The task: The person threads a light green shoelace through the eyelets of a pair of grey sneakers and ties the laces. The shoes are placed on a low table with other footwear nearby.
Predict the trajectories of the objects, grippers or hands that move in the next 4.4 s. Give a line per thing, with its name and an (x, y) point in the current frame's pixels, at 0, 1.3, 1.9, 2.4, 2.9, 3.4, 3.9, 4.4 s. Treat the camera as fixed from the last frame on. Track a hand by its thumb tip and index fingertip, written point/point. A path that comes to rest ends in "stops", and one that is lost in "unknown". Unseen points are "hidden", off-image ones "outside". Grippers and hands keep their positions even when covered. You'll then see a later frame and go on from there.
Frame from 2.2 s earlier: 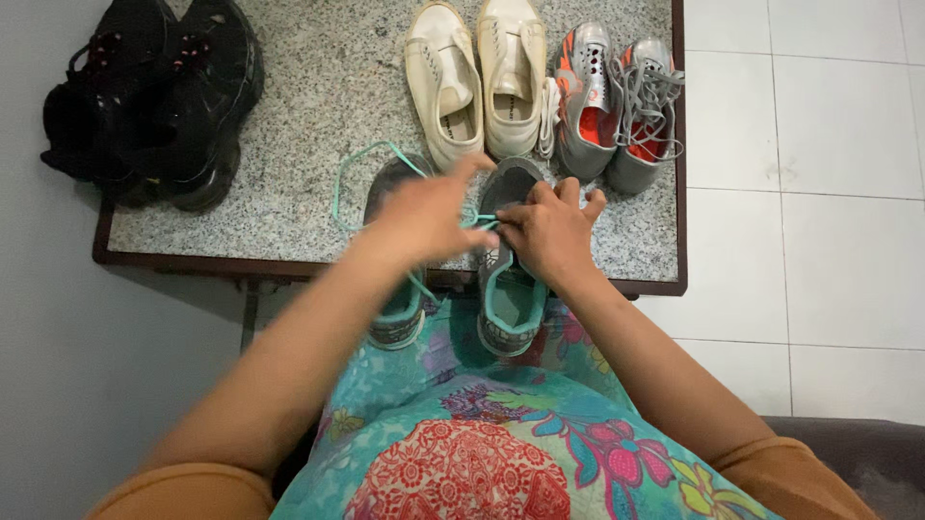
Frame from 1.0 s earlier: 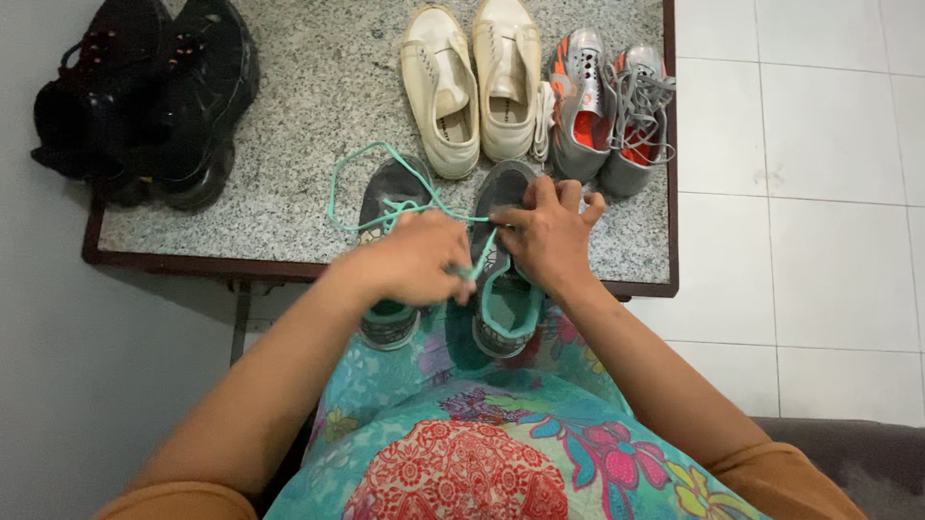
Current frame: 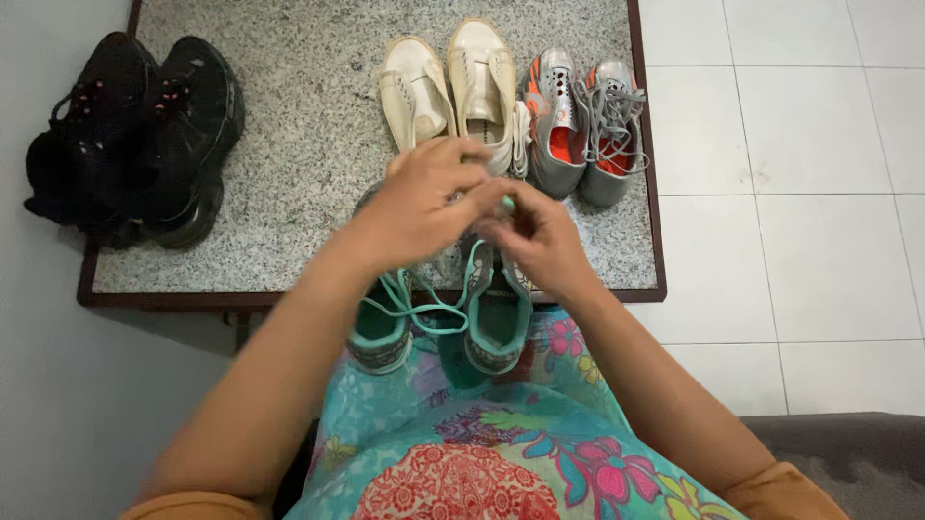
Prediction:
light green shoelace: (474, 253) (503, 202) (499, 233) (482, 232) (493, 235) (499, 235) stops
left hand: (493, 194)/(487, 196) (472, 222)/(485, 217) (504, 224)/(504, 215) (484, 223)/(480, 223) (492, 240)/(489, 240) (504, 242)/(499, 241) stops
right hand: (486, 227)/(486, 197) (552, 182)/(539, 179) (521, 221)/(516, 213) (489, 267)/(520, 229) (515, 255)/(515, 241) (523, 243)/(514, 238) stops

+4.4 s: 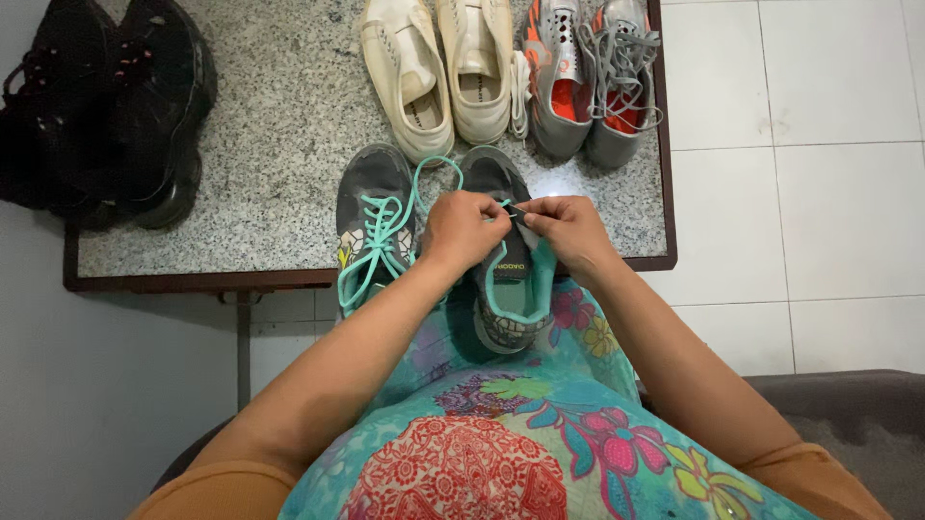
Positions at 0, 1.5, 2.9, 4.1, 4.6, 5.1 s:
light green shoelace: (506, 209) (498, 211) (530, 214) (511, 215) (545, 201) (559, 208)
left hand: (505, 216)/(500, 215) (511, 220)/(503, 217) (502, 230)/(510, 198) (503, 228)/(509, 193) (506, 229)/(511, 195) (494, 247)/(471, 188)
right hand: (527, 217)/(515, 212) (526, 221)/(515, 213) (607, 156)/(607, 155) (529, 213)/(526, 208) (562, 179)/(570, 193) (661, 182)/(627, 146)

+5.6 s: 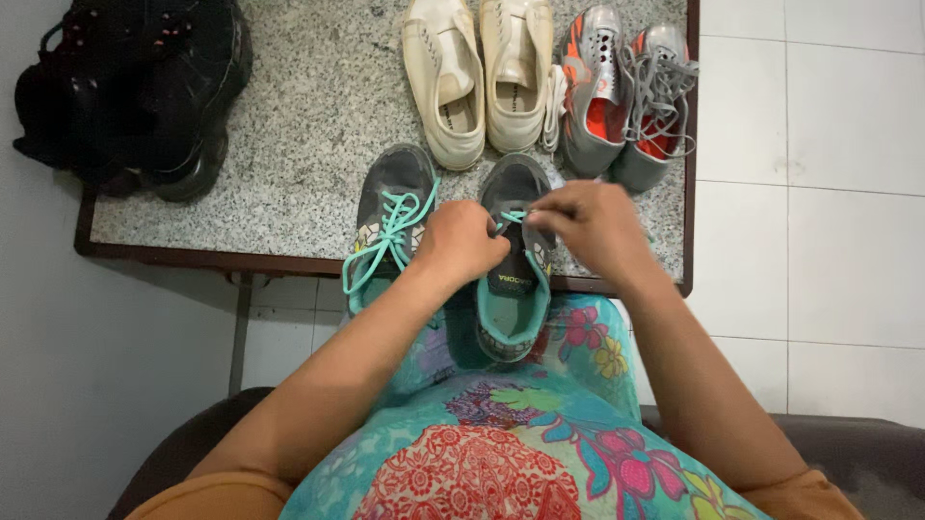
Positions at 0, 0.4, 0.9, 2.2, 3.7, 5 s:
light green shoelace: (513, 218) (511, 221) (508, 221) (507, 223) (502, 237) (496, 242)
right hand: (538, 219)/(539, 211) (528, 236)/(527, 227) (506, 236)/(515, 234) (514, 230)/(518, 220) (501, 254)/(515, 231) (548, 230)/(535, 202)

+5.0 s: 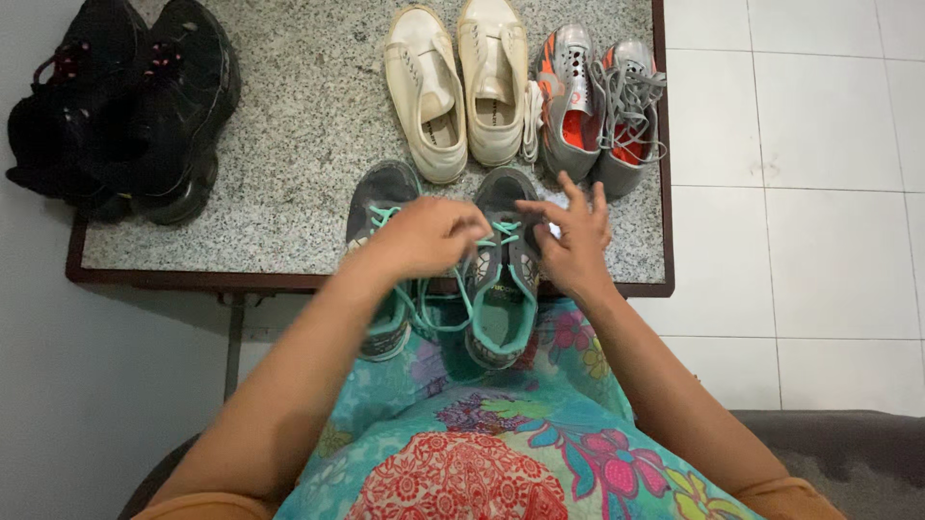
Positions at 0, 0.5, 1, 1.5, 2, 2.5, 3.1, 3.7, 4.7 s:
light green shoelace: (484, 243) (483, 247) (492, 223) (564, 200) (526, 188) (514, 201) (549, 221) (520, 219) (508, 233)
left hand: (480, 234)/(482, 236) (492, 237)/(468, 258) (488, 201)/(488, 189) (494, 178)/(502, 189) (485, 216)/(506, 188) (509, 219)/(520, 192) (525, 228)/(536, 214) (521, 223)/(529, 197) (507, 248)/(499, 244)
right hand: (534, 232)/(521, 205) (505, 257)/(523, 224) (504, 255)/(521, 209) (632, 116)/(618, 118) (554, 192)/(546, 178) (539, 205)/(531, 193) (531, 227)/(531, 220) (536, 219)/(536, 213) (521, 257)/(523, 244)

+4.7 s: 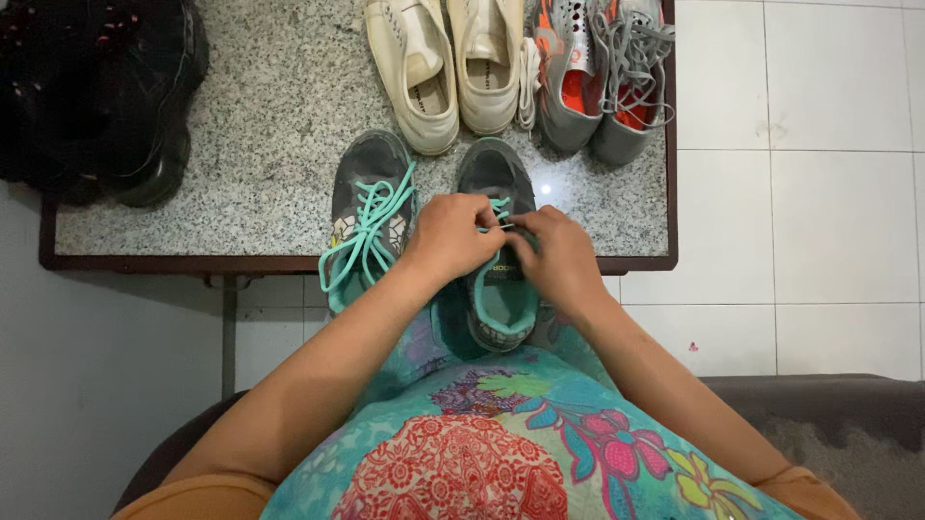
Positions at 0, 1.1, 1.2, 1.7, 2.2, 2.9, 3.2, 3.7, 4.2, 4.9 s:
light green shoelace: (500, 214) (513, 216) (514, 216) (509, 208) (504, 208) (525, 212) (520, 218) (601, 195) (508, 199) (551, 203)
left hand: (499, 230)/(491, 225) (511, 227)/(507, 221) (511, 229)/(508, 223) (506, 220)/(500, 219) (499, 219)/(497, 218) (504, 236)/(513, 207) stops
right hand: (514, 239)/(517, 225) (529, 228)/(521, 224) (529, 228)/(521, 224) (532, 221)/(519, 223) (513, 226)/(511, 223) (606, 161)/(601, 170) (546, 229)/(556, 215) (816, 113)/(791, 169) (508, 221)/(520, 199) (610, 181)/(610, 199)

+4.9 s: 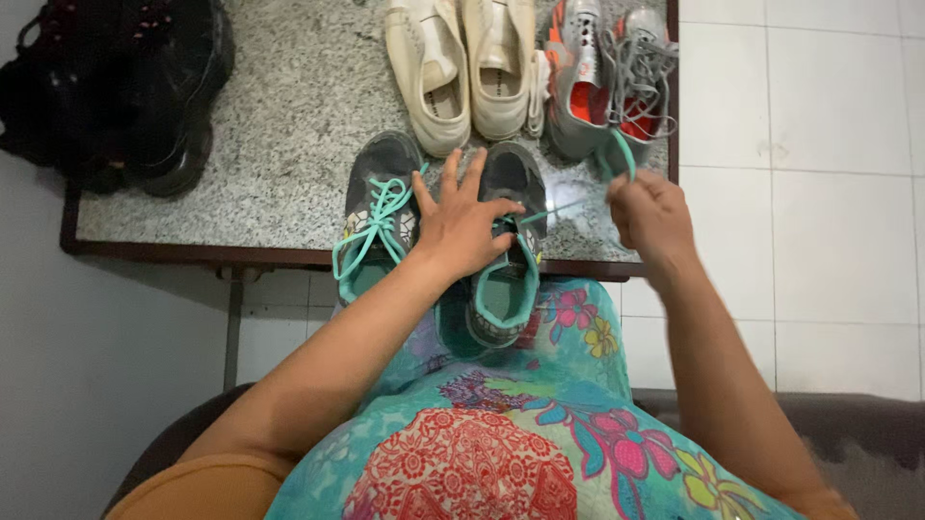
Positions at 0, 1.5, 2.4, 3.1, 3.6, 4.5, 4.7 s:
light green shoelace: (556, 208) (507, 212) (505, 214) (504, 214) (503, 213) (495, 204) (490, 207)
left hand: (510, 244)/(519, 212) (485, 238)/(483, 231) (484, 239)/(480, 236) (489, 229)/(481, 235) (484, 228)/(482, 218) (488, 188)/(486, 184) (484, 211)/(488, 189)
right hand: (614, 187)/(614, 206) (499, 239)/(509, 237) (499, 238)/(509, 235) (501, 237)/(508, 235) (499, 235)/(506, 230) (488, 244)/(488, 218) (487, 249)/(486, 226)

